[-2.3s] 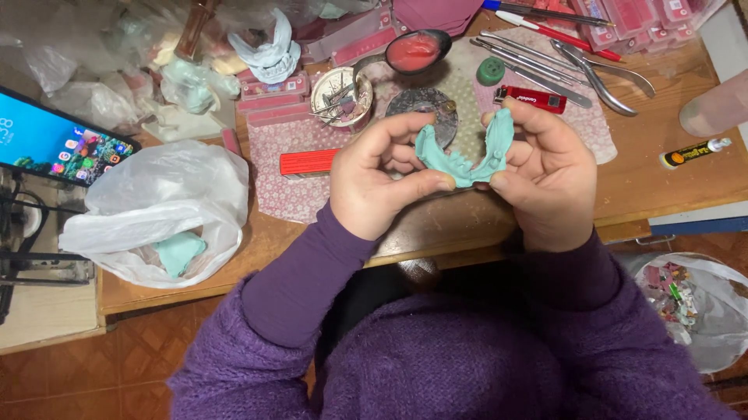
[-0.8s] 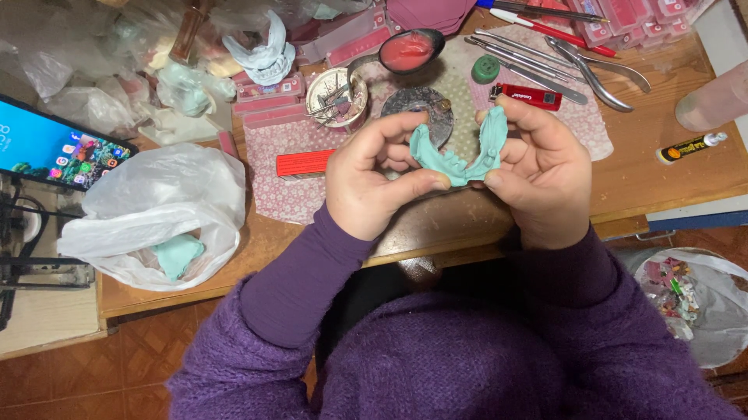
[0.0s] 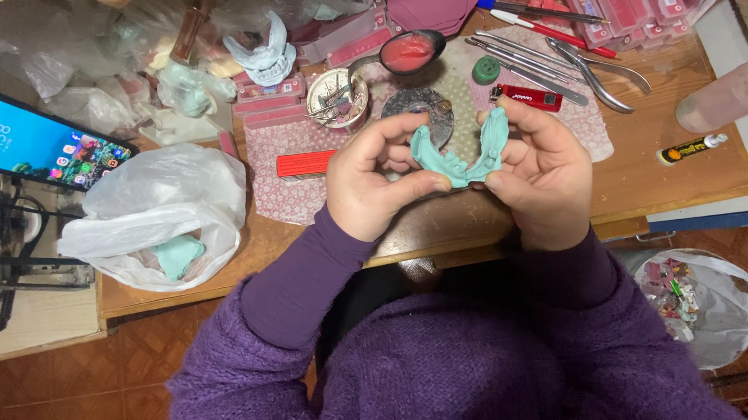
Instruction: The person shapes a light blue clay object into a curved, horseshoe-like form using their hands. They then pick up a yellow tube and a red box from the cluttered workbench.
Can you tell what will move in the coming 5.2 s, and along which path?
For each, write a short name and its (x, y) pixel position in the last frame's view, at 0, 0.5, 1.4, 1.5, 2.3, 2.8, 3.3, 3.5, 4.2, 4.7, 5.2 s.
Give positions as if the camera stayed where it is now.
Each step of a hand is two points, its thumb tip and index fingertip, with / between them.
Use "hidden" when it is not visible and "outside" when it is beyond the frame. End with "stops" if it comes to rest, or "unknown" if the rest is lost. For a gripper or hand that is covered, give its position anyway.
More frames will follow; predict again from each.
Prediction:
right hand: (491, 184)/(505, 105) (490, 185)/(504, 104) (490, 183)/(502, 103) (489, 182)/(502, 104) (496, 185)/(510, 98) (490, 191)/(521, 110) (487, 194)/(526, 115) (486, 194)/(525, 116) (485, 195)/(534, 131) (489, 191)/(536, 139) (483, 190)/(529, 157)

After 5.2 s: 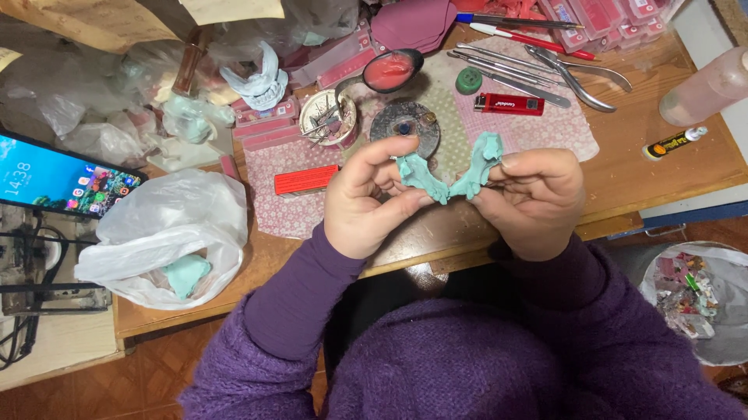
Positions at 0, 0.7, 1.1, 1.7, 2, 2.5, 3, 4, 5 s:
light blue horseshoe-shaped dental mold: (444, 192) (443, 192) (442, 191) (441, 191) (441, 191) (441, 185) (438, 177) stops
left hand: (435, 199)/(414, 135) (437, 199)/(413, 136) (434, 196)/(411, 136) (431, 198)/(409, 139) (431, 198)/(409, 139) (428, 190)/(405, 129) stops
right hand: (470, 196)/(510, 161) (462, 191)/(480, 181) (463, 191)/(478, 184) (462, 193)/(478, 181) (463, 194)/(477, 181) (464, 191)/(475, 167) (462, 180)/(473, 151) stops

